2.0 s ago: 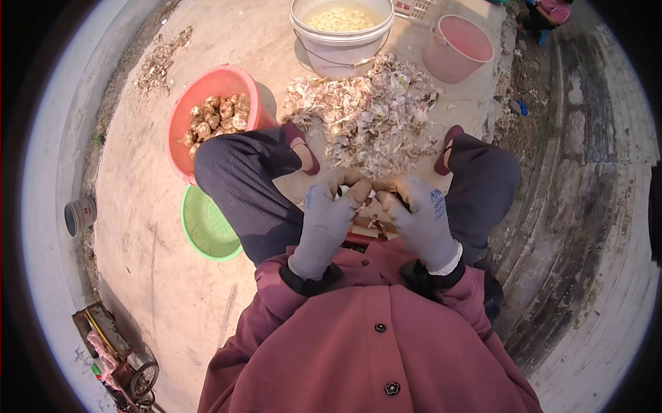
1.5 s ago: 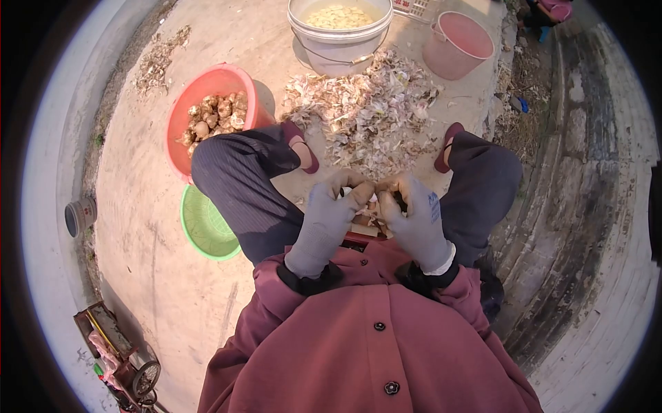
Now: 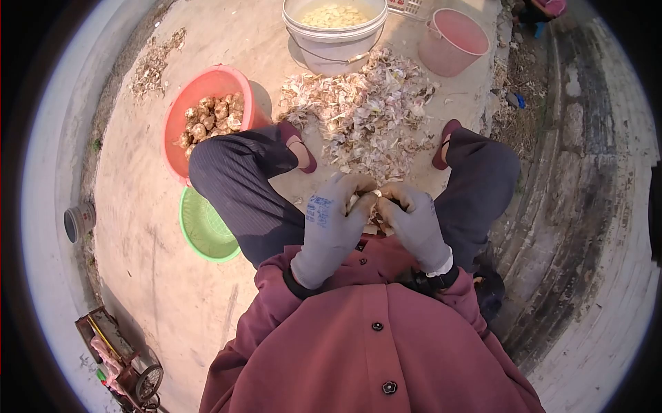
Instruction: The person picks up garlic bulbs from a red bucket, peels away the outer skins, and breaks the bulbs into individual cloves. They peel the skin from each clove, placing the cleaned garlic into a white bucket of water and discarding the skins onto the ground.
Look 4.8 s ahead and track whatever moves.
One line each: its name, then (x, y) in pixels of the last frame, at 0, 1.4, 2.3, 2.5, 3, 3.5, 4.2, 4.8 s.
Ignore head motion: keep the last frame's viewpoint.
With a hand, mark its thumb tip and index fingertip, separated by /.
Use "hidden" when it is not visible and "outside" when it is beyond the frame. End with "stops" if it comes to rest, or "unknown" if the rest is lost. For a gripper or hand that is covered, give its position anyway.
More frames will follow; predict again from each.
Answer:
left hand: (368, 197)/(368, 187) (357, 198)/(361, 184) (361, 203)/(366, 195) (361, 196)/(366, 189) (362, 182)/(365, 184) (375, 181)/(375, 192) (376, 191)/(380, 188) (372, 202)/(368, 193)
right hand: (380, 201)/(376, 200) (377, 198)/(371, 195) (381, 202)/(377, 201) (379, 199)/(376, 197) (388, 194)/(385, 183) (382, 195)/(377, 173) (393, 188)/(392, 174) (390, 179)/(380, 185)

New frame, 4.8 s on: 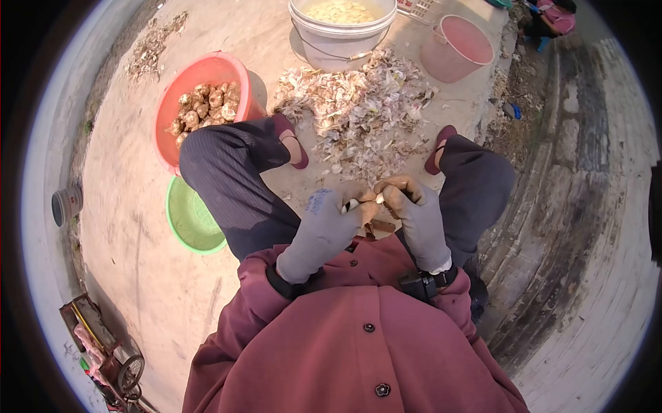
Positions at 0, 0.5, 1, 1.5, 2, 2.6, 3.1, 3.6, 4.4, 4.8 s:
small garlic clove: (380, 198) (392, 155) (403, 113) hidden hidden hidden hidden hidden hidden hidden
garlic clove with pinkish skin: hidden hidden (338, 168) (325, 164) (358, 166) (374, 186) (385, 192) (400, 169) (453, 217) hidden
left hand: (369, 207)/(365, 198) (379, 188)/(377, 189) (333, 151)/(346, 163) (332, 168)/(337, 160) (363, 170)/(360, 148) (375, 191)/(369, 164) (377, 193)/(379, 166) (389, 182)/(381, 142) (330, 169)/(332, 169) (330, 174)/(332, 173)
right hand: (389, 185)/(378, 190) (382, 173)/(369, 180) (419, 99)/(391, 100) outside (372, 178)/(369, 168) (386, 192)/(389, 166) (395, 181)/(396, 176) (412, 159)/(397, 150) (471, 179)/(424, 176) outside/(407, 399)

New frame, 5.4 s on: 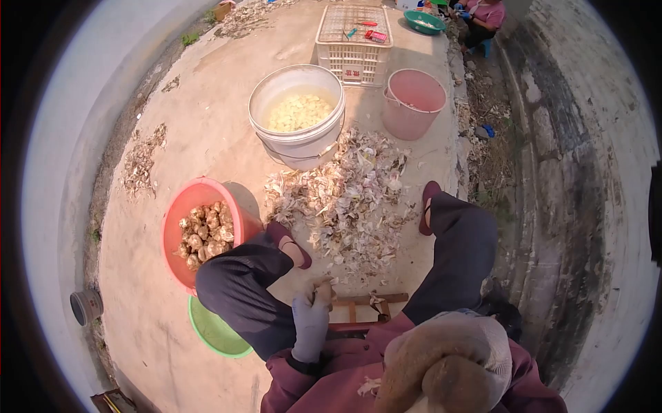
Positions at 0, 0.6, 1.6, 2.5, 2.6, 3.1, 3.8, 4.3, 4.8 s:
left hand: (325, 284)/(331, 282) (360, 291)/(357, 292) (353, 294)/(352, 301) (357, 294)/(352, 287) (354, 295)/(349, 288) (348, 297)/(346, 291) (346, 294)/(341, 290) (350, 292)/(347, 286) (332, 275)/(328, 274)
right hand: (436, 377)/(375, 381) (370, 282)/(367, 277) (365, 274)/(354, 273) (367, 279)/(356, 274) (363, 282)/(354, 276) (356, 295)/(350, 283) (377, 268)/(362, 280) (369, 280)/(353, 285) (372, 282)/(358, 282)

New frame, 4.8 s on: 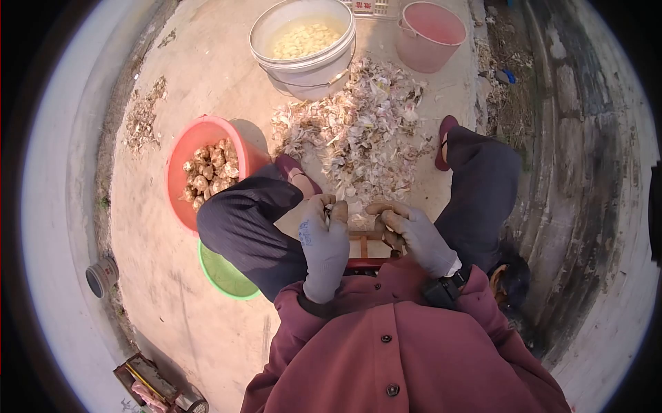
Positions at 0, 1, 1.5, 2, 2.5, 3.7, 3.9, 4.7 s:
garlic clove with white skin: (328, 210) (354, 198) (413, 193) (408, 203) (387, 216) (373, 234) (371, 234) (361, 234)
left hand: (343, 204)/(337, 203) (315, 168)/(357, 162) (351, 172)/(370, 176) (402, 219)/(399, 192) (383, 228)/(380, 205) (378, 243)/(371, 227) (373, 230)/(369, 223) (349, 218)/(358, 217)
right hand: (386, 212)/(372, 212) (372, 205)/(369, 183) (414, 207)/(407, 184) (414, 205)/(408, 189) (394, 220)/(389, 206) (379, 228)/(381, 229) (387, 219)/(380, 239) (384, 235)/(386, 232)

